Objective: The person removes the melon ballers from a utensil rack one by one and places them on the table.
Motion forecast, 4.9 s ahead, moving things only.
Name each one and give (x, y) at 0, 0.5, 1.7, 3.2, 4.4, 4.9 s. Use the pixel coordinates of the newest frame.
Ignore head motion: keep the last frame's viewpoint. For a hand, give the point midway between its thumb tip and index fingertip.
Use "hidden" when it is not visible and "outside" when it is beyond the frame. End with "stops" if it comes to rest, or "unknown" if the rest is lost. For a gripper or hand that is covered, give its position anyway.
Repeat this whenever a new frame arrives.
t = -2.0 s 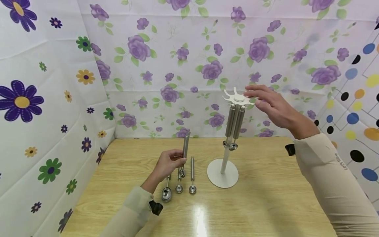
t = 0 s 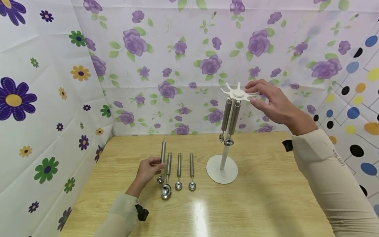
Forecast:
steel melon baller: (162, 161) (158, 166) (157, 171) (161, 174) stops
left hand: (162, 160) (158, 164) (159, 171) (171, 151) (203, 136) (213, 127)

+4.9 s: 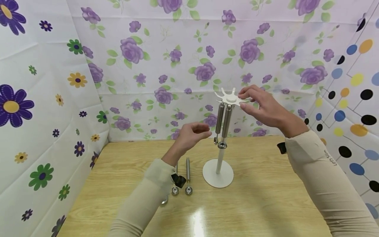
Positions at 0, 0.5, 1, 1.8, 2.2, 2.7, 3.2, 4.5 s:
steel melon baller with small scoop: (219, 123) (219, 124) (214, 125) (188, 138) (177, 143) (167, 153) (159, 159) (144, 169)
left hand: (207, 130) (217, 129) (212, 130) (187, 143) (176, 147) (167, 156) (160, 161) (144, 171)

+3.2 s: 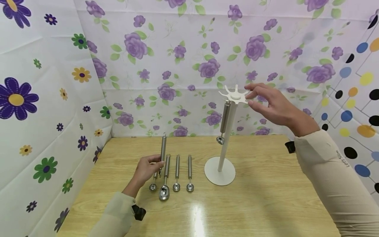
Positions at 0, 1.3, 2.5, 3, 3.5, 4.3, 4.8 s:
steel melon baller with small scoop: (162, 155) (146, 166) (146, 168) stops
left hand: (162, 158) (147, 168) (146, 173) (145, 174) (145, 166) (166, 148) (184, 142)

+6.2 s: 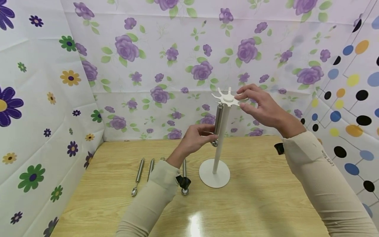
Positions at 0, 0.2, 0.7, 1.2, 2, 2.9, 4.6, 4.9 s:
steel melon baller: (217, 125) (217, 125) (213, 127) (203, 128) (180, 150) (163, 160) (128, 175) (127, 177)
left hand: (215, 133) (214, 133) (209, 134) (199, 136) (179, 154) (162, 162) (127, 176) (127, 178)

